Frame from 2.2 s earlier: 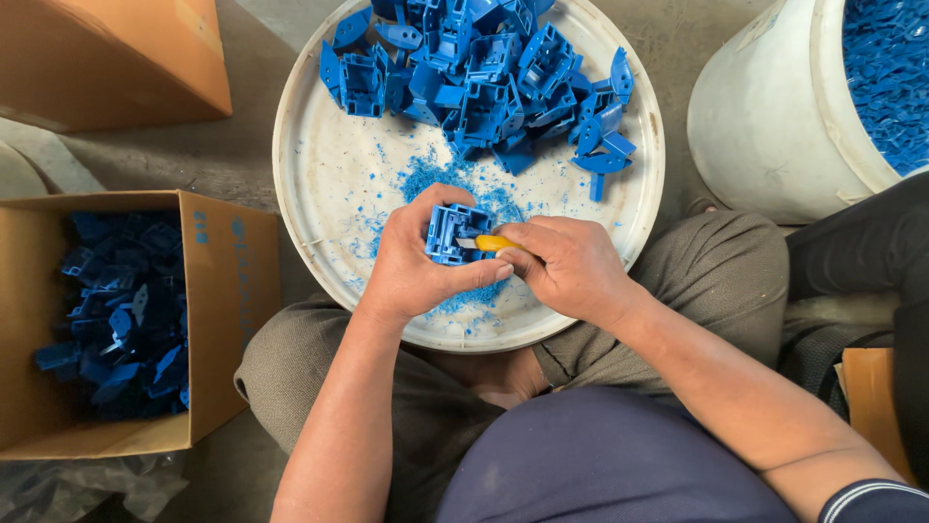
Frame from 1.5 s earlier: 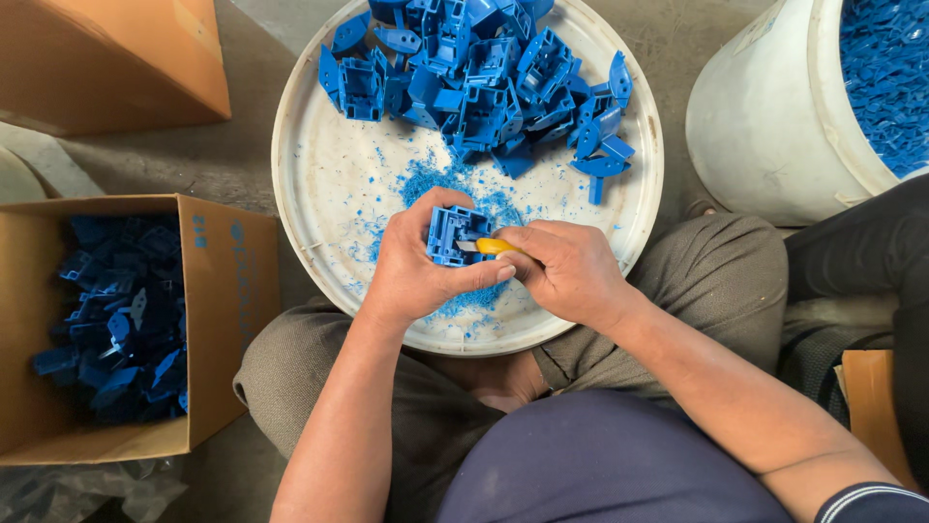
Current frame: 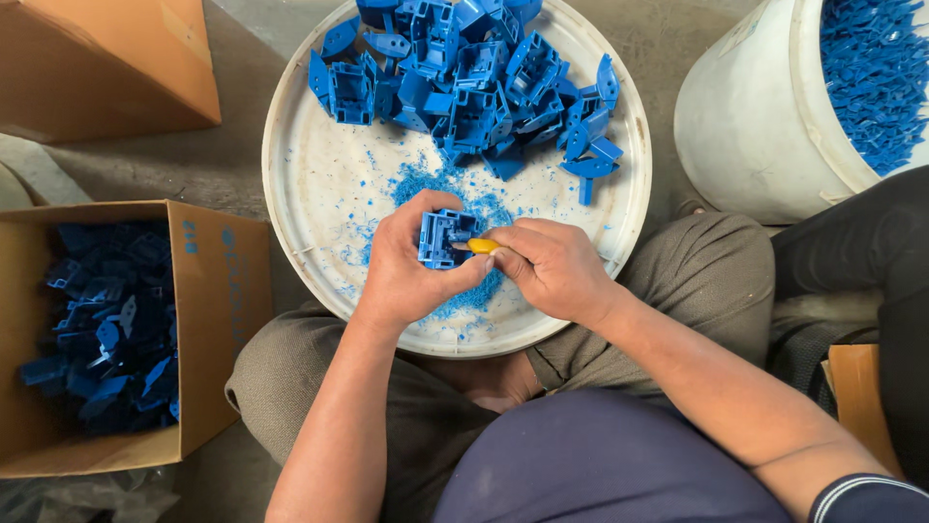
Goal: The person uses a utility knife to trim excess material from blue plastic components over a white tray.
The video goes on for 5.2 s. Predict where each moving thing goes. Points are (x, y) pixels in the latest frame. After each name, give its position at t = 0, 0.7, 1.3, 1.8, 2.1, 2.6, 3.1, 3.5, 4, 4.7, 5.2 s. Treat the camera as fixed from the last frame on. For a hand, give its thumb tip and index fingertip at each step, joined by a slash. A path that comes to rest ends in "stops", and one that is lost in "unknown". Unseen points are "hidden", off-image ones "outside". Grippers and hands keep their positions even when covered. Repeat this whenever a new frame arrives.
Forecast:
right hand: (492, 257)/(488, 241) (493, 260)/(489, 237) (504, 247)/(503, 243) (497, 248)/(506, 249) (500, 248)/(508, 249) (497, 248)/(508, 250) (497, 253)/(504, 255) (499, 246)/(481, 213) (507, 243)/(496, 238) (494, 244)/(490, 256) (505, 253)/(495, 231)

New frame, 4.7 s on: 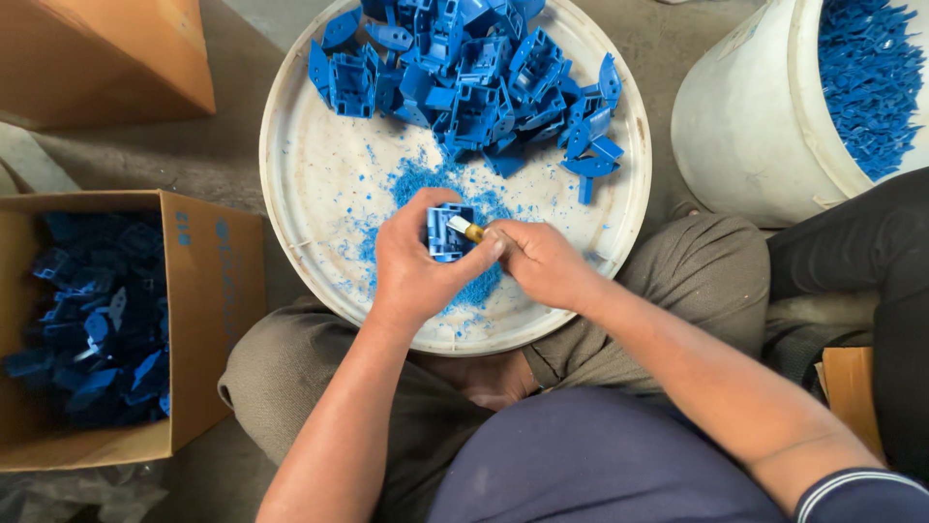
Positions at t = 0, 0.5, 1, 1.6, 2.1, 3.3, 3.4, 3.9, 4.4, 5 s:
yellow utility knife: (473, 232) (490, 235) (489, 236) (489, 238) (489, 238) (486, 239) (483, 244) (485, 252) (485, 252) (488, 243)
left hand: (496, 241)/(460, 211) (500, 256)/(467, 211) (501, 258)/(468, 214) (497, 258)/(470, 214) (497, 259)/(469, 215) (493, 256)/(468, 213) (491, 259)/(473, 216) (484, 266)/(469, 217) (482, 269)/(475, 222) (504, 262)/(465, 213)
right hand: (492, 239)/(487, 252) (504, 248)/(495, 226) (503, 253)/(491, 225) (501, 249)/(495, 225) (501, 250)/(494, 226) (500, 251)/(498, 250) (497, 255)/(497, 255) (496, 265)/(489, 244) (495, 267)/(491, 246) (504, 265)/(490, 233)

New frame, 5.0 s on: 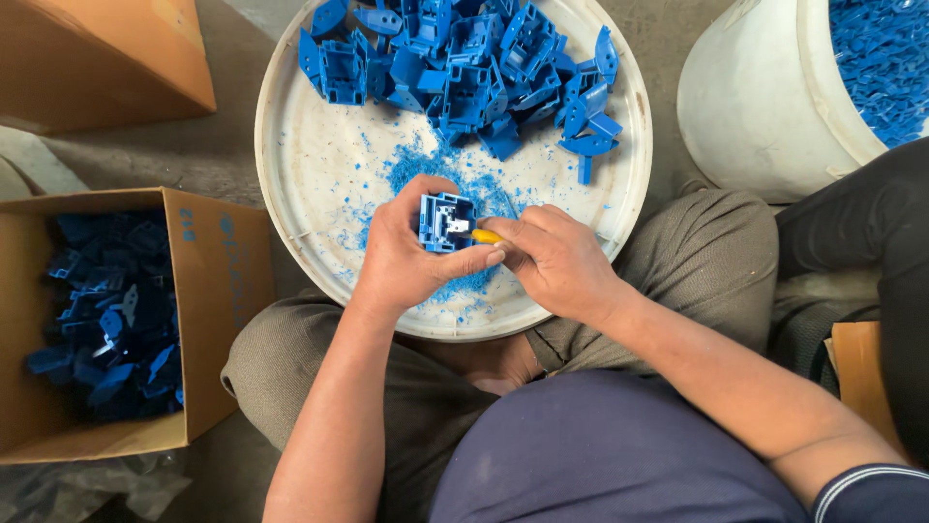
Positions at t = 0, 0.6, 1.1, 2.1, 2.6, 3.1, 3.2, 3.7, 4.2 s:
yellow utility knife: (485, 235) (482, 235) (482, 237) (535, 224) (571, 168) (543, 218) (541, 228) (553, 246) (558, 235)
blue plastic housing: (447, 224) (452, 227) (452, 227) (479, 234) (502, 195) (468, 224) (472, 239) (492, 253) (487, 253)
left hand: (500, 255)/(460, 206) (505, 261)/(463, 212) (506, 260)/(464, 211) (490, 261)/(466, 209) (496, 228)/(446, 178) (451, 219)/(456, 200) (467, 227)/(471, 206) (499, 241)/(502, 220) (493, 240)/(476, 220)
right hand: (502, 258)/(486, 226) (507, 255)/(486, 223) (509, 257)/(486, 227) (509, 241)/(518, 222) (537, 196)/(526, 165) (516, 252)/(517, 222) (512, 267)/(509, 231) (526, 275)/(519, 256) (548, 250)/(526, 241)

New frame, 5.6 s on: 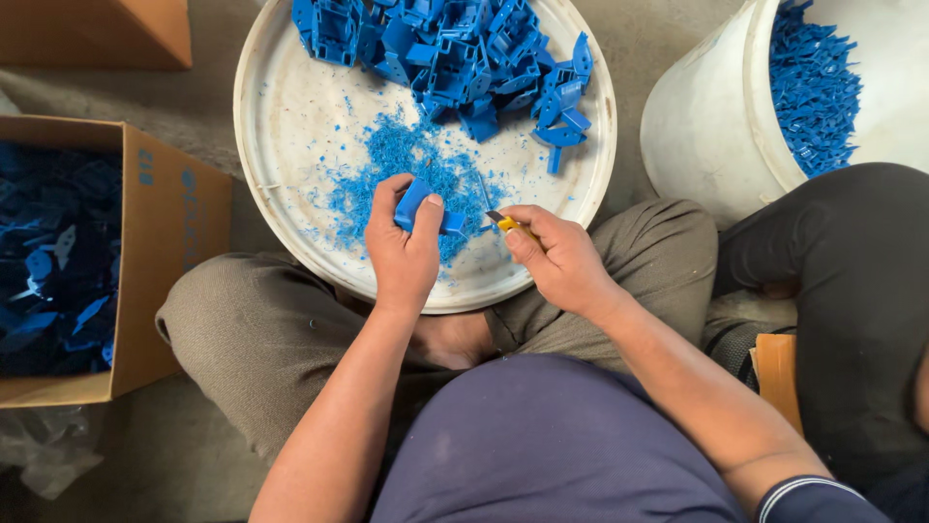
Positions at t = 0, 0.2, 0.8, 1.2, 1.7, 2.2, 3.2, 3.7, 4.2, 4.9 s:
yellow utility knife: (507, 224) (502, 230) (506, 217) (493, 208) (563, 193) (573, 188) (540, 213) (505, 183) (468, 184) (467, 191)
blue plastic housing: (425, 211) (431, 215) (448, 235) (457, 240) (137, 172) hidden hidden hidden hidden hidden
blue plastic housing: (559, 106) (559, 106) (559, 106) (559, 106) (559, 106) (559, 106) (523, 198) (443, 188) (432, 207) (438, 209)
left hand: (434, 198)/(416, 180) (437, 200)/(424, 189) (439, 205)/(441, 200) (443, 207)/(454, 207) (109, 208)/(41, 175) (373, 172)/(364, 155) (481, 192)/(456, 212) (434, 189)/(448, 167) (421, 141)/(432, 140) (427, 152)/(427, 143)
right hand: (504, 239)/(498, 215) (478, 254)/(478, 214) (487, 229)/(490, 212) (467, 231)/(468, 208) (543, 198)/(533, 184) (552, 194)/(554, 187) (523, 225)/(528, 208) (509, 193)/(486, 168) (427, 256)/(454, 180) (427, 259)/(470, 195)

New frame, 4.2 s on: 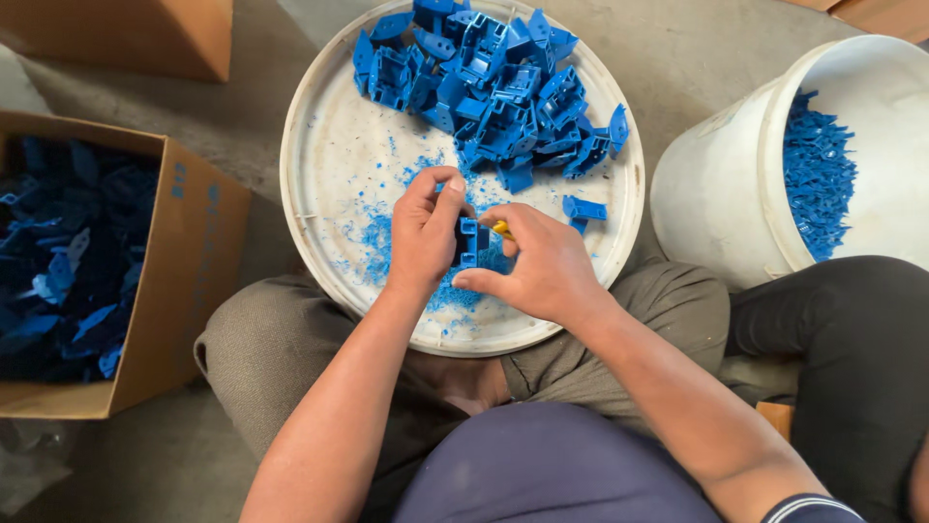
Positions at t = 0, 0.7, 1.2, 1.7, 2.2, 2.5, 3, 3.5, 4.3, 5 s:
yellow utility knife: (499, 227) (496, 233) (492, 249) (496, 260) (514, 235) stops
left hand: (457, 184)/(466, 183) (460, 193)/(460, 185) (460, 200)/(460, 190) (454, 199)/(454, 191) (455, 196)/(467, 228) (457, 197)/(466, 227) (458, 199)/(470, 225) (460, 199)/(471, 225) (466, 200)/(471, 233) (467, 202)/(473, 236)
right hand: (456, 289)/(485, 222) (454, 291)/(497, 236) (453, 292)/(495, 257) (466, 277)/(497, 274) (475, 271)/(506, 236) (473, 272)/(508, 242) (472, 271)/(507, 238) (474, 269)/(517, 244) stops

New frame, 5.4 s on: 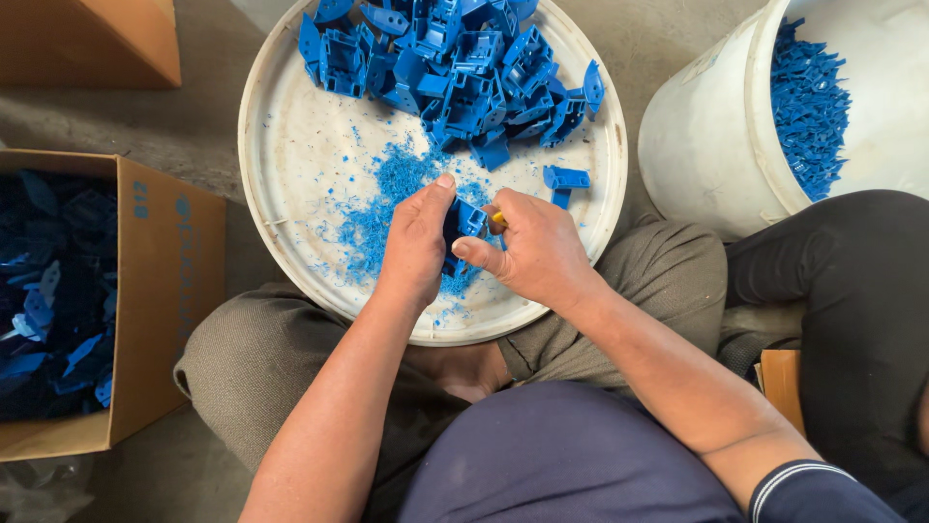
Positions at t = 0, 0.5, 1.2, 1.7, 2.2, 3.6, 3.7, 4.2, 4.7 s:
yellow utility knife: (496, 216) (487, 231) (484, 216) (484, 222) (494, 217) (479, 219) stops
blue plastic housing: (464, 232) (460, 231) (458, 220) (461, 219) (444, 216) (451, 234) stops
left hand: (444, 179)/(452, 218) (444, 178)/(449, 221) (428, 178)/(434, 213) (435, 179)/(439, 211) (440, 184)/(432, 200) (444, 179)/(448, 210) stops
right hand: (454, 256)/(497, 223) (450, 256)/(493, 236) (450, 251)/(490, 221) (452, 248)/(496, 235) (457, 243)/(488, 227) (442, 290)/(480, 222) (442, 286)/(479, 221) (441, 289)/(481, 220) (440, 278)/(481, 224)

